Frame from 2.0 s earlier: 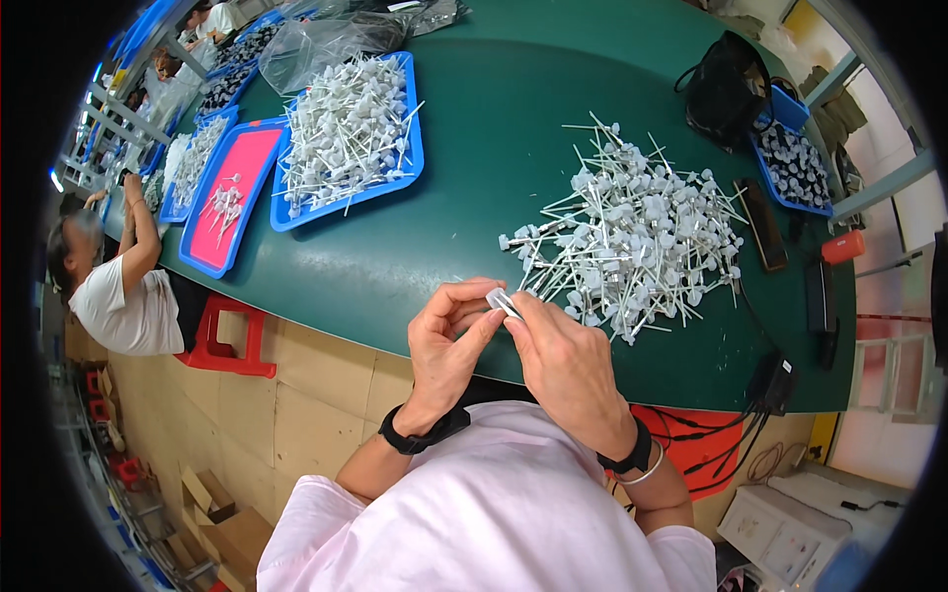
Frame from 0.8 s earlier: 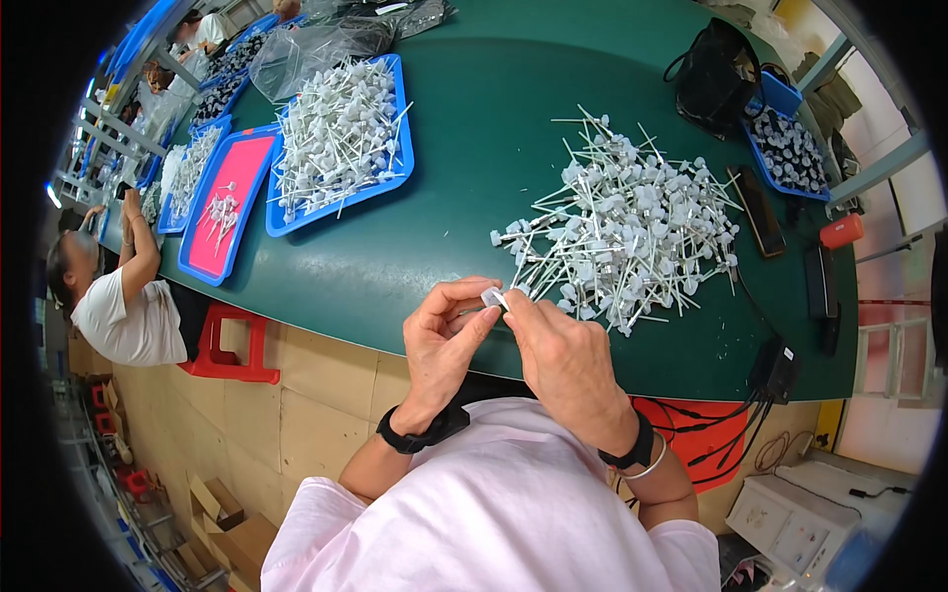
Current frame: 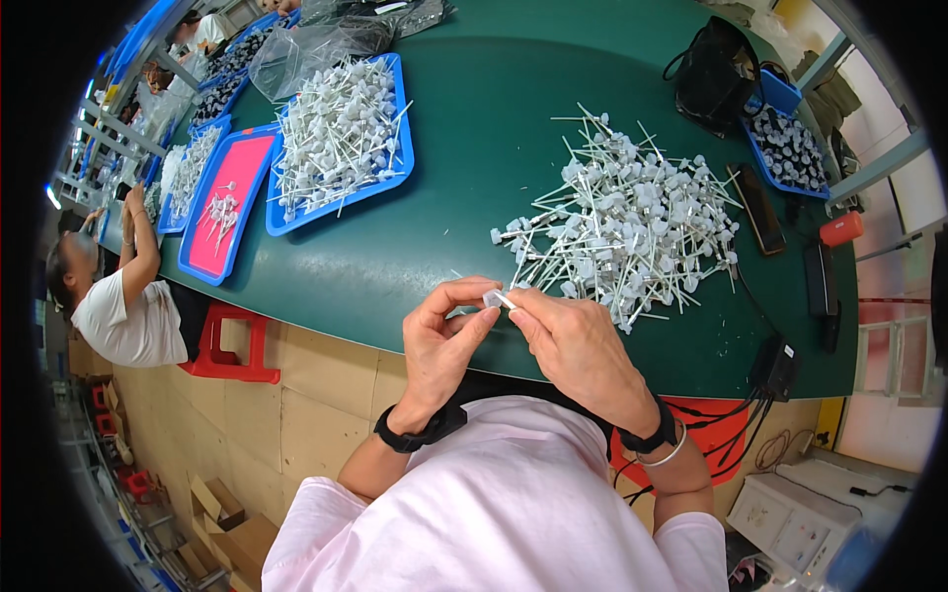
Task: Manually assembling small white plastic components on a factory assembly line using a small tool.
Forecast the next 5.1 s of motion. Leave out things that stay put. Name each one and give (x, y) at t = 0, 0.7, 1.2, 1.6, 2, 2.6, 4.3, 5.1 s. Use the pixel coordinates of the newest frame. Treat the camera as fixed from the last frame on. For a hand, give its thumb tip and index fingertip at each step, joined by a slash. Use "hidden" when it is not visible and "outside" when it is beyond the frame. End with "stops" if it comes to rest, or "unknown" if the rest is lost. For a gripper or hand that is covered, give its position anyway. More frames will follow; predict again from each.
small white-tipped tweezers: (510, 303) (510, 314) (513, 315) (512, 314) (508, 309) (505, 313) (540, 334) (550, 324)
white square-headed plastic component with stem: (492, 297) (491, 305) (494, 305) (493, 306) (489, 302) (487, 306) (279, 177) hidden
left hand: (496, 316)/(490, 288) (493, 318)/(494, 295) (495, 320)/(498, 297) (494, 316)/(496, 297) (491, 313)/(492, 294) (484, 313)/(489, 298) (307, 160)/(308, 149) (494, 248)/(501, 232)
right hand: (515, 317)/(514, 304) (520, 309)/(508, 338) (522, 318)/(507, 336) (520, 316)/(506, 332) (518, 310)/(505, 317) (514, 322)/(518, 317) (545, 345)/(539, 330) (552, 337)/(542, 323)

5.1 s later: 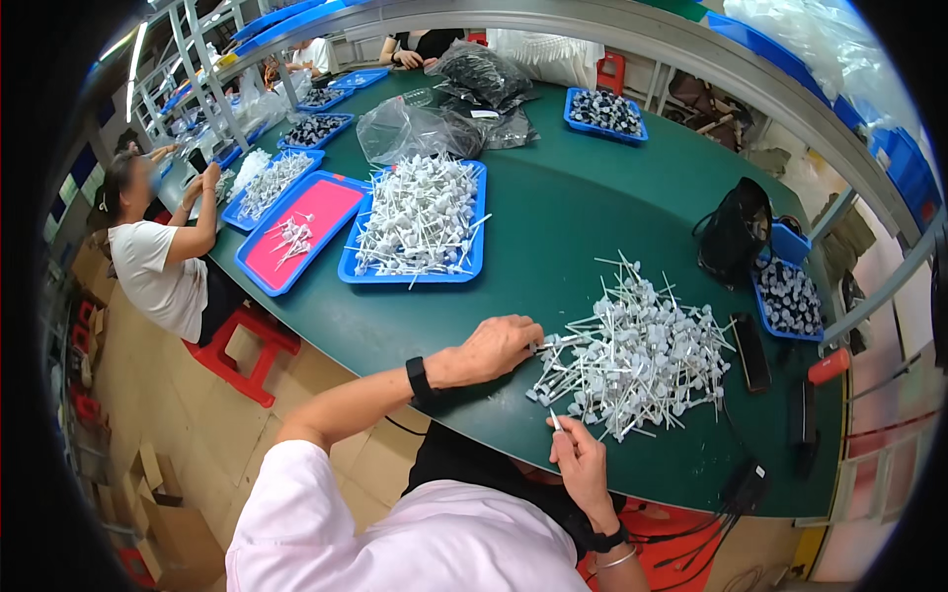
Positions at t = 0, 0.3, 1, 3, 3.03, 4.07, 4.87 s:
small white-tipped tweezers: (557, 423) (570, 428) (546, 402) (538, 387) stops
white square-headed plastic component with stem: (533, 346) (522, 379) (516, 380) (532, 375) (533, 375) hidden (533, 381)
left hand: (525, 354)/(535, 343) (518, 381)/(519, 371) (514, 385)/(518, 378) (522, 397)/(528, 378) (521, 398)/(528, 378) unknown
right hand: (556, 434)/(551, 422) (568, 437)/(564, 423) (543, 411)/(544, 401) (542, 397)/(547, 386) (542, 397)/(547, 386) (541, 397)/(545, 386) (544, 394)/(536, 414)

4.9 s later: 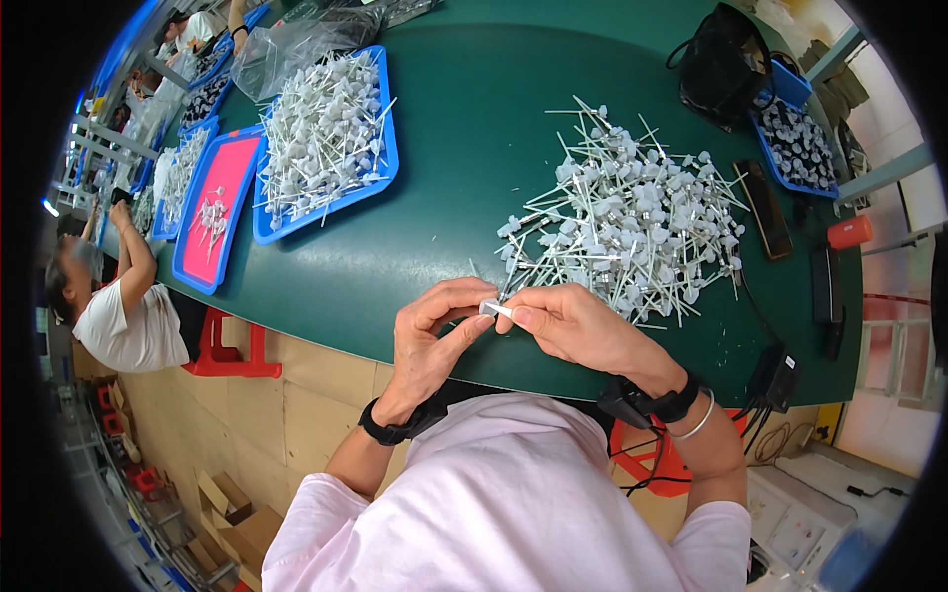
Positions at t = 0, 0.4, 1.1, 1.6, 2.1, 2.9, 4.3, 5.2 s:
small white-tipped tweezers: (505, 311) (505, 312) (502, 310) (500, 309) (501, 308) (504, 317) (525, 342) (545, 357)
white square-headed plastic component with stem: (487, 308) (490, 307) (486, 303) (485, 304) (485, 305) (483, 311) (381, 239) hidden
left hand: (488, 322)/(492, 296) (493, 324)/(494, 298) (491, 317)/(483, 293) (487, 315)/(481, 293) (490, 319)/(484, 291) (485, 325)/(485, 298) (380, 242)/(378, 233) (514, 226)/(508, 212)
right hand: (512, 313)/(509, 338) (513, 323)/(514, 318) (508, 327)/(518, 312) (510, 328)/(517, 305) (515, 326)/(512, 303) (511, 316)/(504, 341) (536, 350)/(524, 346) (554, 369)/(547, 353)

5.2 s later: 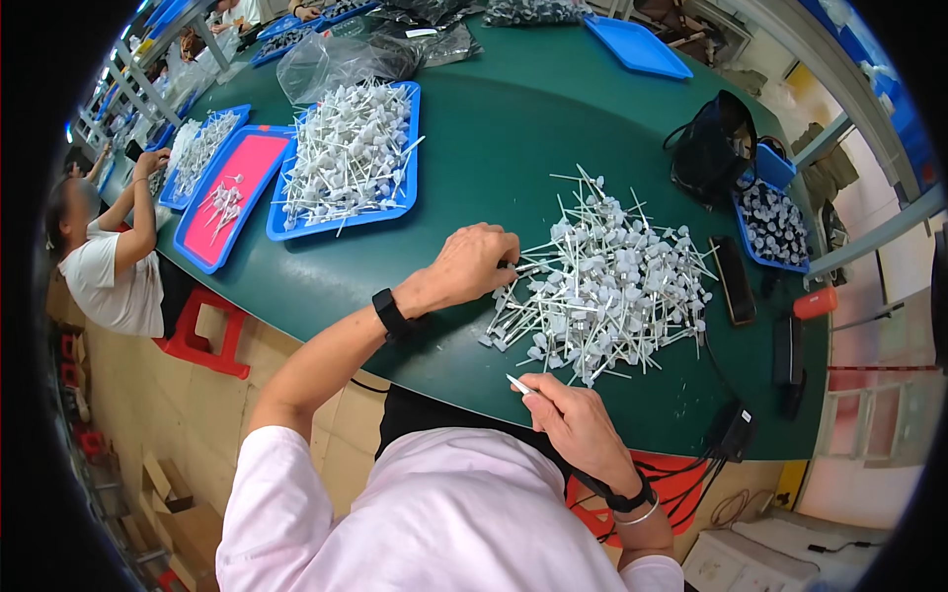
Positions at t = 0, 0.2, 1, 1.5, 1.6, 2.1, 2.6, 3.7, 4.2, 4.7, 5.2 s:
small white-tipped tweezers: (521, 386) (537, 368) (484, 352) stops
white square-headed plastic component with stem: (508, 266) (484, 269) (467, 338) stops
left hand: (508, 271)/(505, 258) (483, 283)/(478, 266) (464, 348)/(475, 330) (469, 356)/(474, 338) (470, 356)/(475, 337) (470, 356)/(474, 335) stops
right hand: (528, 398)/(523, 384) (542, 382)/(534, 361) (493, 370)/(494, 347) (498, 371)/(495, 346) (498, 371)/(495, 346) (497, 369)/(493, 347) (496, 363)/(492, 343) (500, 369)/(491, 335) (507, 369)/(495, 338) (505, 367)/(495, 342) (502, 359)/(499, 356)

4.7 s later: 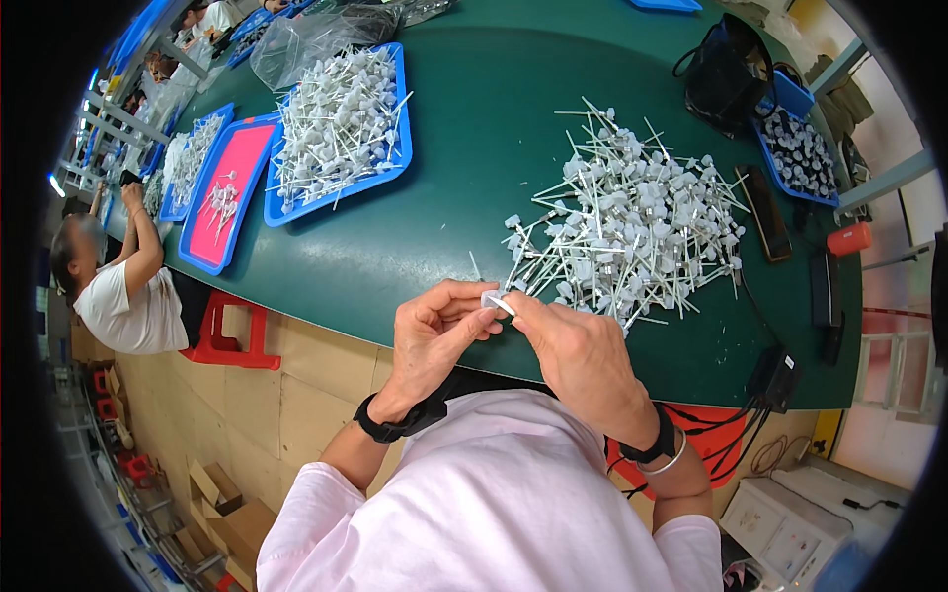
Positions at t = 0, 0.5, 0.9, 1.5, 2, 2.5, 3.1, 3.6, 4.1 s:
right hand: (527, 324)/(513, 298) (522, 316)/(520, 313) (518, 314)/(513, 331) (516, 325)/(528, 316) (511, 323)/(528, 314) (516, 321)/(526, 312) (520, 319)/(526, 307) (520, 316)/(520, 307) (520, 308)/(511, 324)

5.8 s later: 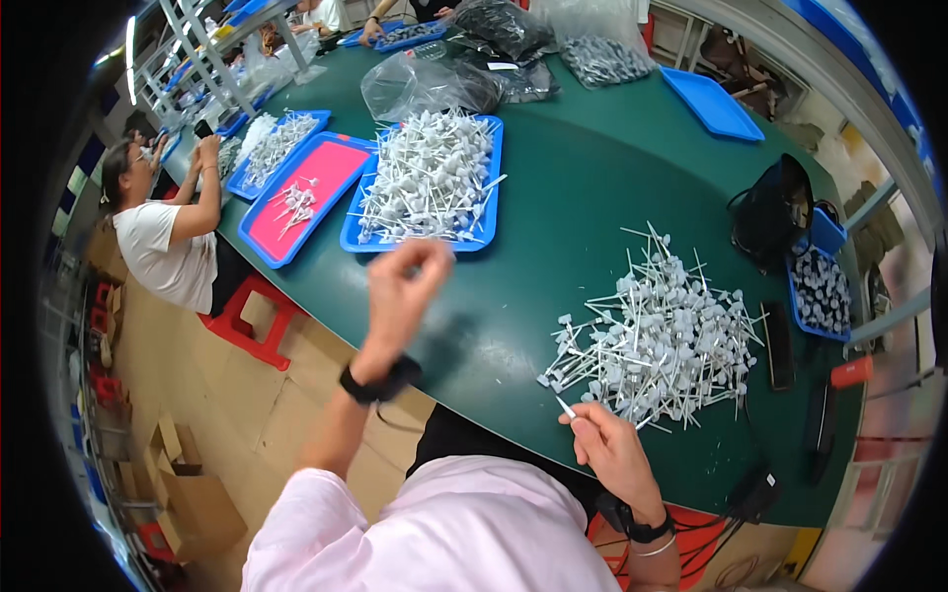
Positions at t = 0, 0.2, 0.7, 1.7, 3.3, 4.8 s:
small white-tipped tweezers: (567, 408) (569, 415) (585, 416) (554, 381) (537, 380) (538, 384)
white square-headed plastic component with stem: (564, 318) (564, 318) (559, 314) (492, 323) (525, 373) (526, 373)
left hand: (453, 268)/(455, 266) (400, 190)/(398, 177) (561, 320)/(562, 308) (486, 326)/(491, 306) (519, 387)/(526, 359) (521, 388)/(523, 360)
right hand: (574, 420)/(565, 420) (582, 425)/(569, 426) (591, 428)/(580, 425) (556, 399)/(559, 382) (543, 399)/(551, 383) (544, 399)/(551, 386)

